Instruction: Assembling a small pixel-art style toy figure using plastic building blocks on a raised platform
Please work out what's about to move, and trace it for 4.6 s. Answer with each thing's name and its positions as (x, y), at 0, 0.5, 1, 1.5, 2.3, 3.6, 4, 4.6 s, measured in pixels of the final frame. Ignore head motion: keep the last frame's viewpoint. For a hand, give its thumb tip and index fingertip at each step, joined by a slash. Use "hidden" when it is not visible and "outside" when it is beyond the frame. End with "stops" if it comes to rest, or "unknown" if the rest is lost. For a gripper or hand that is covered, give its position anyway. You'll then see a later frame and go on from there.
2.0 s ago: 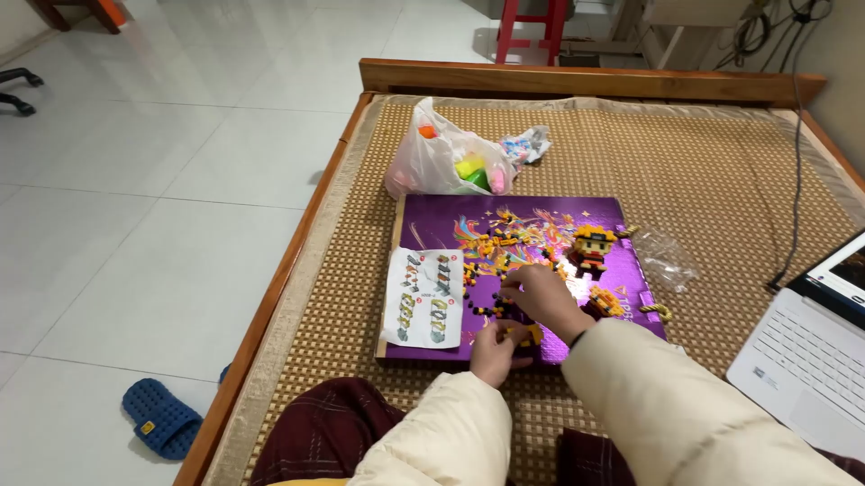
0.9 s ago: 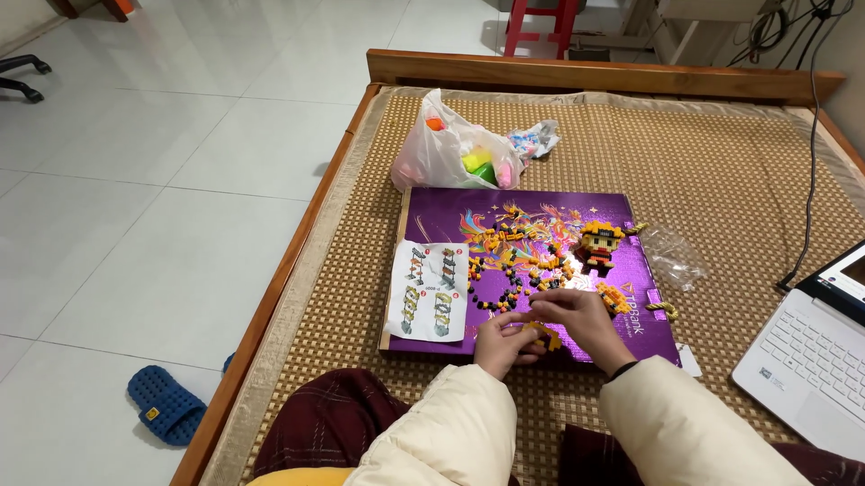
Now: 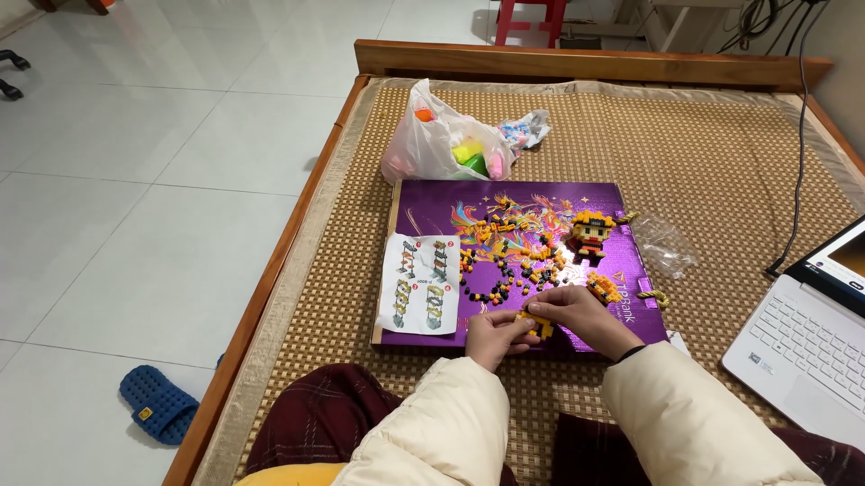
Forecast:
yellow and black partly built block assembly: (537, 325) (534, 320) (534, 321) (535, 320) (536, 320) (527, 307) (522, 298) (516, 296)
tiny building brick: (526, 306) (540, 289) (540, 284) (536, 288) (530, 298) hidden hidden hidden
left hand: (535, 324)/(529, 316) (534, 324)/(526, 309) (526, 316)/(523, 313) (528, 318)/(524, 312) (532, 319)/(527, 312) (513, 301)/(512, 300) (519, 311)/(507, 298) (511, 301)/(507, 295)
right hand: (528, 306)/(523, 309) (538, 292)/(537, 288) (538, 287)/(539, 282) (537, 295)/(534, 283) (529, 296)/(526, 294) (536, 296)/(534, 294) (541, 292)/(538, 290) (532, 293)/(530, 290)

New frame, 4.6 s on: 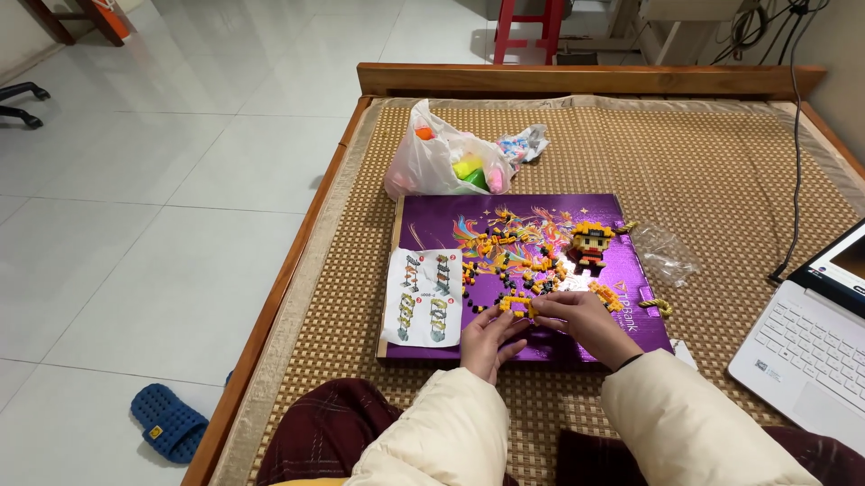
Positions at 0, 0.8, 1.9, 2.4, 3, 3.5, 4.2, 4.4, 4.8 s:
yellow and black partly built block assembly: (518, 306) (519, 316) (529, 323) stops
left hand: (513, 311)/(509, 306) (508, 306)/(509, 310) (531, 321)/(519, 316) stops

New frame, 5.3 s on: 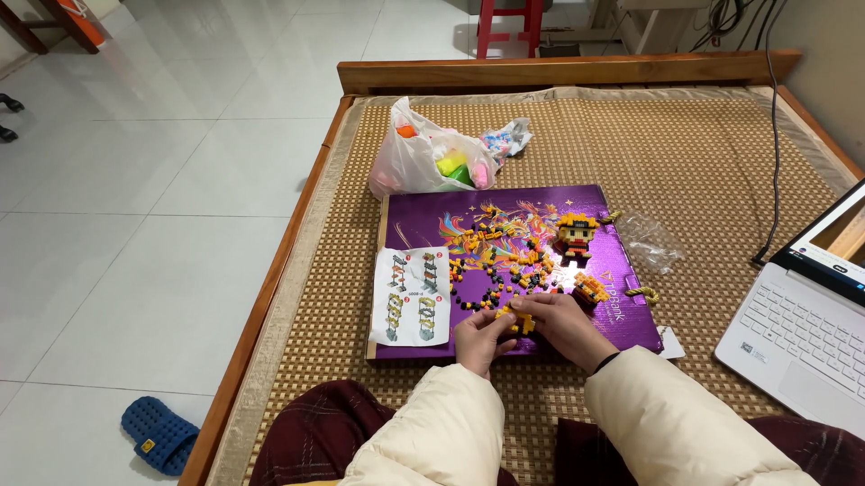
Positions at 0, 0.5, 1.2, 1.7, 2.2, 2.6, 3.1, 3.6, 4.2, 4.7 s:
yellow and black partly built block assembly: (518, 321) (516, 321) (515, 325) (501, 322) (506, 323) (502, 323) (511, 313) (527, 295) stops
tiny building brick: hidden hidden hidden hidden hidden (542, 321) (532, 298) (534, 280) hidden hidden
left hand: (517, 317)/(509, 315) (515, 318)/(508, 315) (515, 323)/(507, 319) (505, 315)/(500, 311) (513, 319)/(501, 312) (516, 318)/(511, 317) (525, 307)/(516, 306) (538, 294)/(530, 290) stops
right hand: (512, 303)/(507, 302) (510, 305)/(507, 303) (507, 309)/(507, 311) (484, 295)/(479, 288) (469, 290)/(471, 290) (541, 328)/(539, 320) (531, 297)/(535, 285) (533, 279)/(524, 278) stops

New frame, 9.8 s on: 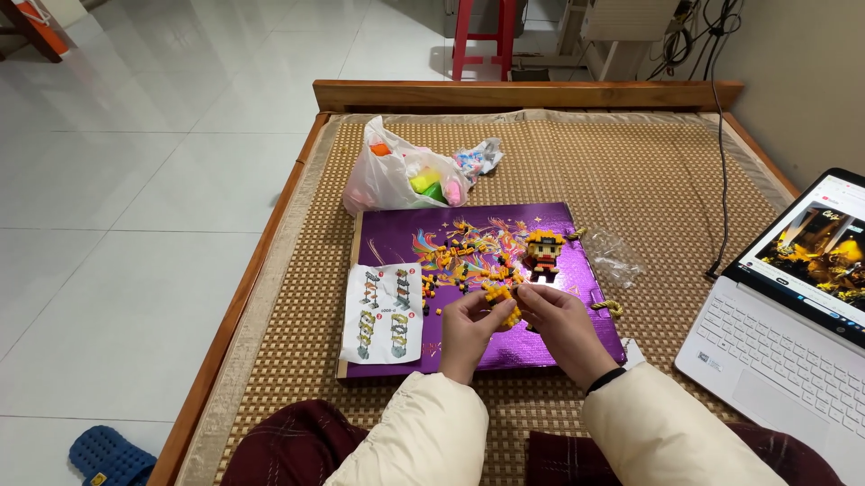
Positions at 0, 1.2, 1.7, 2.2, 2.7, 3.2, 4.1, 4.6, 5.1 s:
yellow and black partly built block assembly: (503, 301) (503, 303) (502, 306) (503, 306) (503, 311) (509, 317) (482, 332) (477, 335) (477, 325)
tiny building brick: hidden hidden hidden hidden hidden hidden hidden (460, 290) (491, 284)
left hand: (516, 299)/(507, 295) (517, 302)/(509, 296) (515, 307)/(508, 301) (516, 310)/(511, 303) (517, 312)/(511, 308) (525, 324)/(504, 306) (484, 315)/(477, 318) (478, 318)/(476, 320) (461, 310)/(472, 317)
right hand: (520, 292)/(513, 289) (513, 290)/(510, 288) (512, 294)/(510, 293) (513, 295)/(511, 294) (511, 299)/(510, 301) (509, 320)/(508, 315) (482, 281)/(479, 277) (462, 293)/(467, 292) (494, 294)/(497, 284)

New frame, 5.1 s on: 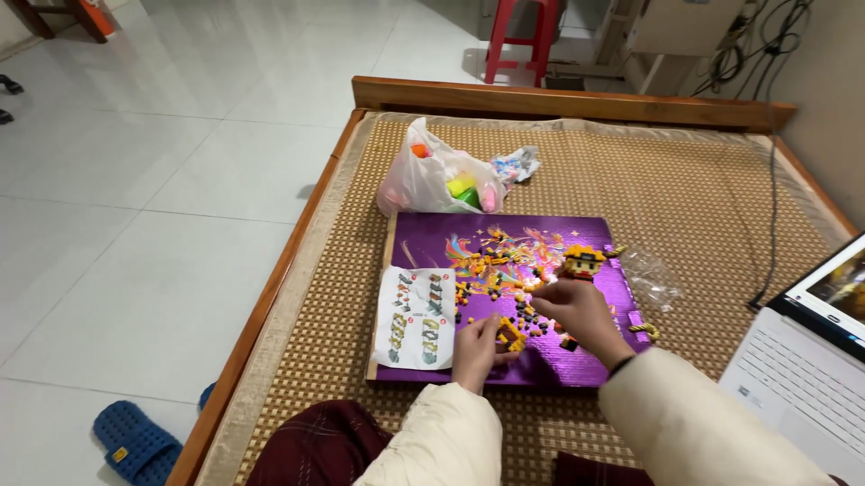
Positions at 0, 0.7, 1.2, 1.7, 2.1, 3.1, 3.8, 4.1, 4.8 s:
yellow and black partly built block assembly: (510, 336) (525, 326) (525, 325) (527, 325) (527, 326) (528, 324) (531, 335) (530, 338) (553, 334)
tiny building brick: (530, 297) (545, 321) (542, 322) hidden hidden hidden hidden hidden hidden
left hand: (495, 320)/(504, 328) (541, 335)/(528, 321) (543, 334)/(527, 318) (543, 335)/(528, 320) (542, 336)/(529, 320) (544, 338)/(529, 320) (546, 349)/(535, 328) (543, 352)/(535, 332) (543, 313)/(544, 324)
right hand: (532, 307)/(535, 298) (546, 321)/(541, 318) (543, 323)/(536, 319) (544, 324)/(539, 321) (545, 325)/(538, 321) (543, 324)/(539, 320) (543, 345)/(541, 340) (541, 348)/(541, 344) (541, 346)/(541, 312)

